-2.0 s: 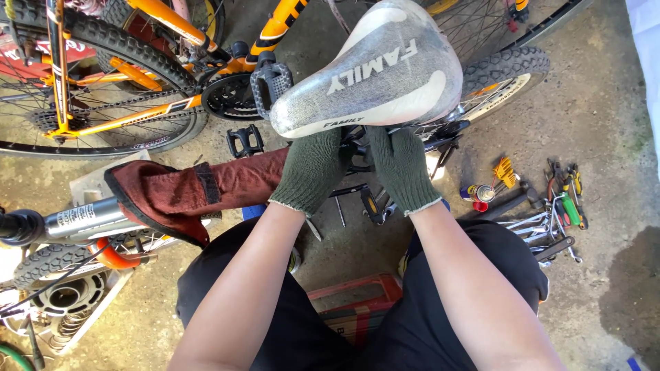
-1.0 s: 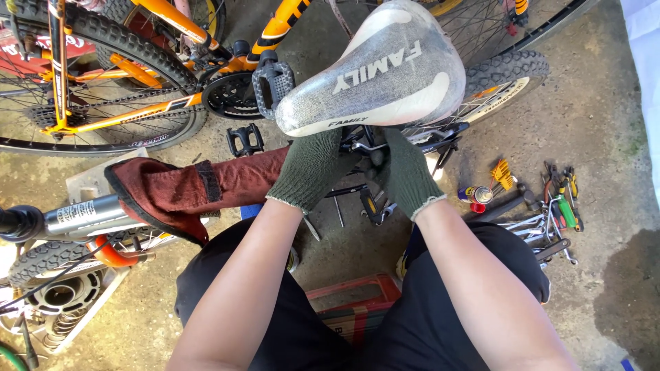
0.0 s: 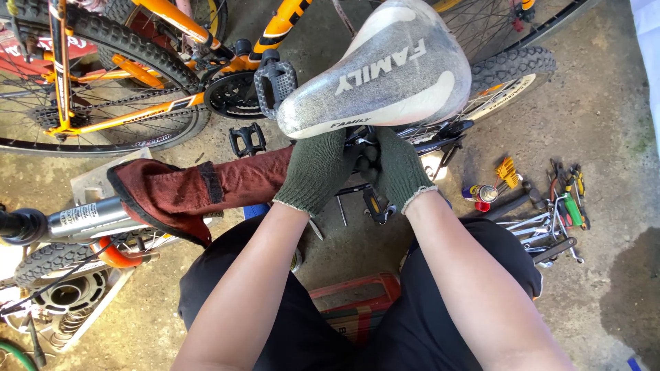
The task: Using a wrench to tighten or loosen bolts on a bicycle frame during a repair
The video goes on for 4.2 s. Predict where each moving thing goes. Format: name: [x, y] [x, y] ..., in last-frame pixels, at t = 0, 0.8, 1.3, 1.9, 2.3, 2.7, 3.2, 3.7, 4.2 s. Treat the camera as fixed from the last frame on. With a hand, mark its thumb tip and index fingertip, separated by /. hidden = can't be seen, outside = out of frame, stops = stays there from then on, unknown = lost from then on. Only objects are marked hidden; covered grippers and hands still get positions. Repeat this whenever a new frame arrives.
silver socket-end wrench: [369, 142] [371, 142] [373, 142] hidden hidden hidden hidden [369, 141] [401, 130]
left hand: [368, 140]/[355, 111] [361, 149]/[355, 113] [355, 155]/[354, 116] [356, 157]/[354, 114] [355, 159]/[354, 120] [355, 155]/[355, 117] [360, 149]/[360, 112] [381, 151]/[364, 105] [360, 144]/[357, 98]
right hand: [391, 129]/[373, 131] [371, 130]/[369, 124] [394, 122]/[375, 127] [390, 126]/[377, 140] [375, 123]/[362, 137] [382, 119]/[378, 145] [383, 129]/[378, 151] [398, 128]/[381, 142] [385, 127]/[382, 138]

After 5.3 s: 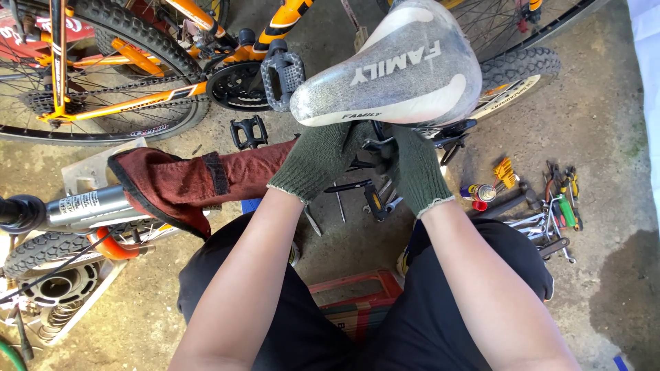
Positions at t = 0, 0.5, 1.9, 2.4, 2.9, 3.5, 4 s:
silver socket-end wrench: [388, 140] [374, 142] hidden hidden [390, 138] [378, 146] [375, 135]
left hand: [358, 136]/[354, 102] [366, 143]/[361, 112] [353, 144]/[357, 116] [361, 136]/[363, 121] [361, 130]/[364, 110] [368, 128]/[369, 110] [372, 122]/[371, 106]
right hand: [407, 123]/[386, 131] [392, 133]/[383, 142] [380, 135]/[384, 137] [382, 134]/[380, 119] [398, 126]/[384, 135] [387, 124]/[376, 138] [370, 134]/[367, 150]

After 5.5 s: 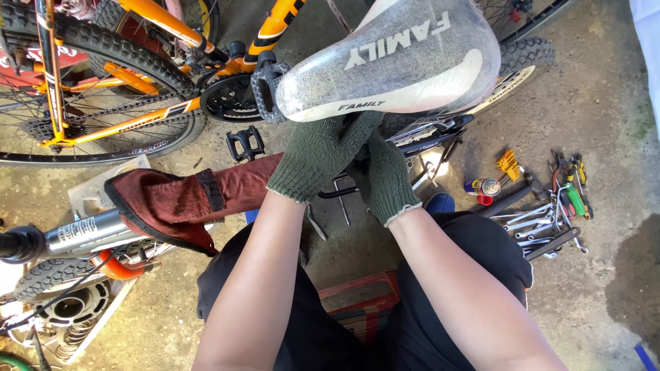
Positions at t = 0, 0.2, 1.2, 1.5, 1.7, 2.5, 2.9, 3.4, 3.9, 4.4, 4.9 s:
grey and white bicycle saddle with seat post: [397, 60] [395, 59] [399, 60] [394, 60] [397, 60] [402, 56] [403, 55] [401, 55] [389, 53] [397, 49] [383, 52]
silver socket-end wrench: hidden [390, 131] [386, 126] [388, 125] [389, 125] [395, 122] [398, 127] [395, 127] [391, 122] [399, 108] [395, 160]
left hand: [371, 124]/[365, 101] [371, 120]/[370, 98] [369, 124]/[368, 101] [371, 123]/[367, 95] [373, 121]/[370, 96] [368, 118]/[369, 90] [377, 114]/[377, 100] [381, 109]/[381, 98] [375, 112]/[370, 87] [374, 98]/[379, 83] [388, 121]/[374, 88]
right hand: [368, 131]/[360, 138] [362, 134]/[363, 132] [361, 134]/[369, 129] [366, 143]/[366, 129] [366, 139]/[365, 128] [392, 105]/[390, 117] [392, 115]/[389, 132] [382, 118]/[381, 136] [384, 111]/[380, 132] [377, 109]/[375, 121] [396, 116]/[397, 106]

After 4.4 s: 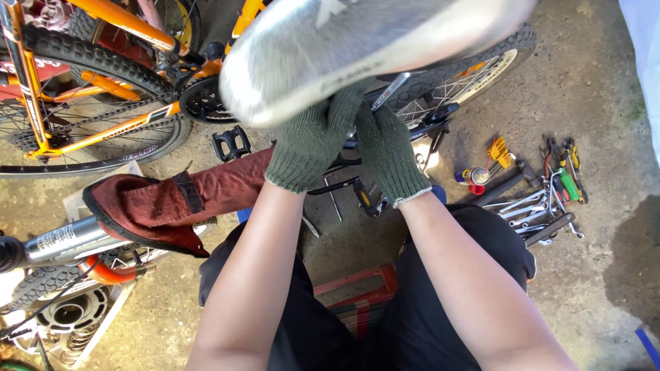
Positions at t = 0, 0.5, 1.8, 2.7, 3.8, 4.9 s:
grey and white bicycle saddle with seat post: [366, 43] [349, 47] [334, 234] [346, 227] [364, 215] [324, 217]
silver socket-end wrench: [377, 103] [376, 155] hidden hidden hidden [344, 166]
left hand: [346, 94]/[352, 79] [359, 117]/[344, 84] [321, 255]/[321, 215] [317, 251]/[326, 210] [349, 222]/[350, 214] [334, 213]/[333, 219]
right hand: [354, 105]/[355, 117] [375, 111]/[375, 101] [306, 201]/[319, 194] [368, 179]/[362, 189] [346, 181]/[362, 184] [347, 172]/[361, 172]

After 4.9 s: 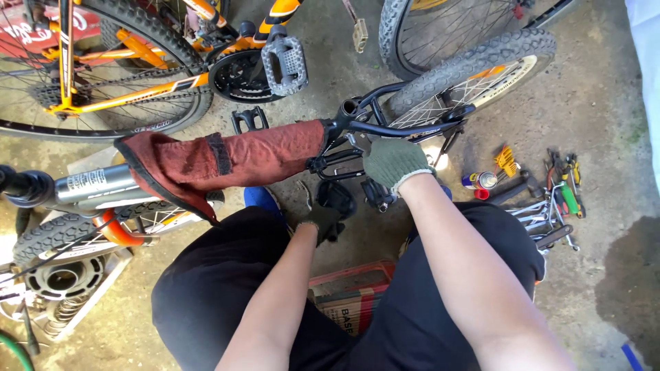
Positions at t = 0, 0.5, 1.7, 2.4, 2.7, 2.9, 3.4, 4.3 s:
silver socket-end wrench: [363, 147] [367, 142] [387, 176] [410, 110] [424, 105] [426, 100] [411, 98] [414, 105]
left hand: [344, 198]/[342, 204] [335, 195]/[335, 203] [380, 176]/[375, 168] [380, 102]/[387, 75] [354, 105]/[360, 81] [354, 111]/[362, 86] [341, 122]/[350, 86] [340, 122]/[347, 91]
right hand: [365, 153]/[378, 155] [371, 149]/[384, 151] [401, 214]/[390, 183] [392, 131]/[397, 119] [404, 122]/[402, 111] [408, 98]/[404, 95] [430, 68]/[414, 75] [436, 76]/[424, 83]

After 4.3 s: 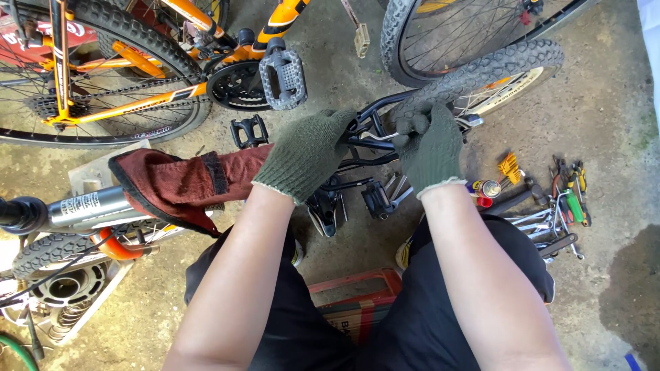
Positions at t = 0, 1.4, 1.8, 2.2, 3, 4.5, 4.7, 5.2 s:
silver socket-end wrench: [418, 130] [418, 118] [421, 129] [418, 132] [347, 169] [406, 143] [405, 144] [401, 135]
left hand: [343, 147]/[350, 116] [331, 138]/[346, 114] [340, 140]/[344, 115] [344, 140]/[341, 117] [343, 141]/[335, 120] [339, 146]/[336, 134] [339, 147]/[337, 133] [351, 160]/[342, 125]
right hand: [441, 101]/[428, 108] [405, 111]/[398, 102] [451, 101]/[435, 103] [443, 106]/[431, 113] [330, 146]/[334, 142] [434, 120]/[420, 119] [438, 121]/[422, 123] [412, 105]/[394, 122]

